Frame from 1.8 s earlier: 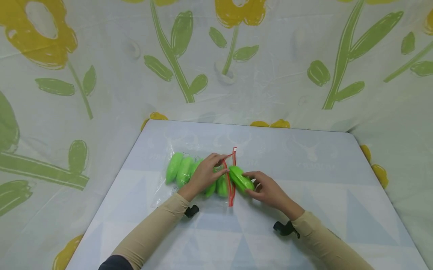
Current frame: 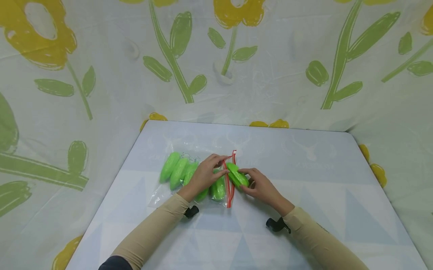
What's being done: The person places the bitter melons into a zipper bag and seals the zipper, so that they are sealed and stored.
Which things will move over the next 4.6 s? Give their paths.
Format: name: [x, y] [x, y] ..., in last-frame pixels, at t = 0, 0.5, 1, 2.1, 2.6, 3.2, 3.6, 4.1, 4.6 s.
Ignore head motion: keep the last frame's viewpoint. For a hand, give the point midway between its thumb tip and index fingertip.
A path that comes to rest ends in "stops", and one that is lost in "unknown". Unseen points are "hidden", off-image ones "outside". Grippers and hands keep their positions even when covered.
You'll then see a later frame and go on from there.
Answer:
green bitter melon: [237, 176] [234, 177] [233, 178] [228, 174] [227, 173] [227, 173] [225, 172] stops
right hand: [238, 180] [235, 180] [234, 180] [232, 176] [231, 174] [237, 172] stops

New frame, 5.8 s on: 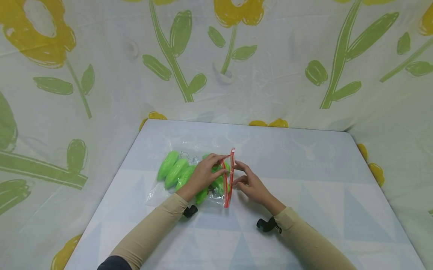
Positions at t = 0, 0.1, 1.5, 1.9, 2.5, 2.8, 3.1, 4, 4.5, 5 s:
clear zipper bag with red seal: [192, 178] [192, 178] [192, 177] [192, 178] [193, 178] [193, 178] [194, 178] [195, 179] [201, 177] [210, 179]
green bitter melon: [218, 164] [218, 164] [217, 165] [217, 165] [217, 165] [217, 165] [217, 165] [221, 164] [226, 162] [230, 164]
left hand: [226, 164] [226, 164] [227, 165] [227, 166] [227, 166] [226, 164] [227, 164] [225, 167] [222, 170] [226, 177]
right hand: [235, 173] [235, 173] [238, 168] [239, 163] [239, 156] [236, 154] [233, 152] [234, 155] [240, 153] [244, 153]

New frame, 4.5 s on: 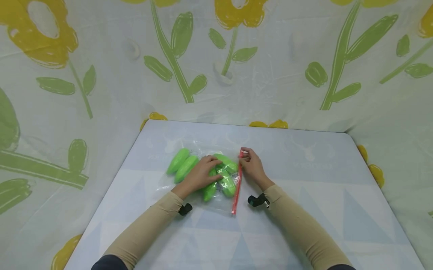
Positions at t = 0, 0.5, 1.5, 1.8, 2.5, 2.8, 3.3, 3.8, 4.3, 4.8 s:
clear zipper bag with red seal: [202, 178] [210, 179] [223, 184] stops
green bitter melon: [226, 163] [230, 164] [242, 168] stops
left hand: [222, 171] [226, 178] [235, 182] [234, 175] [238, 153] [241, 148] [246, 146] [251, 146] stops
right hand: [240, 154] [244, 153] [255, 156] [255, 155] [254, 153] stops

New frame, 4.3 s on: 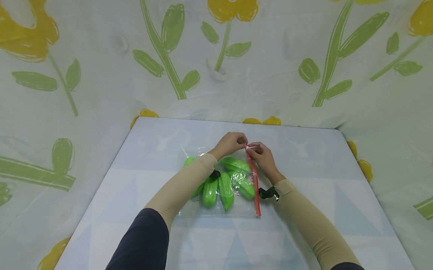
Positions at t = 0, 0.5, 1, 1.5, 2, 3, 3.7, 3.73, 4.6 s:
left hand: [246, 145] [246, 145] [246, 145] [246, 144] [244, 142] [243, 141] [242, 140] stops
right hand: [246, 147] [247, 148] [247, 148] [247, 149] [246, 152] [247, 161] [248, 169] [248, 169] [251, 181]

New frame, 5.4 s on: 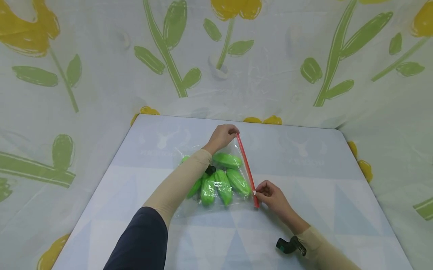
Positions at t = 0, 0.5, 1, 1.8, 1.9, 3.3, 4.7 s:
clear zipper bag with red seal: [214, 176] [214, 176] [214, 176] [213, 177] [213, 177] [217, 178] [228, 171]
green bitter melon: [227, 160] [227, 160] [227, 160] [228, 162] [228, 162] [230, 161] [242, 155]
left hand: [237, 134] [237, 134] [236, 133] [237, 136] [237, 136] [234, 149] [221, 153]
right hand: [255, 194] [256, 199] [256, 199] [250, 179] [250, 177] [249, 167] [262, 163]

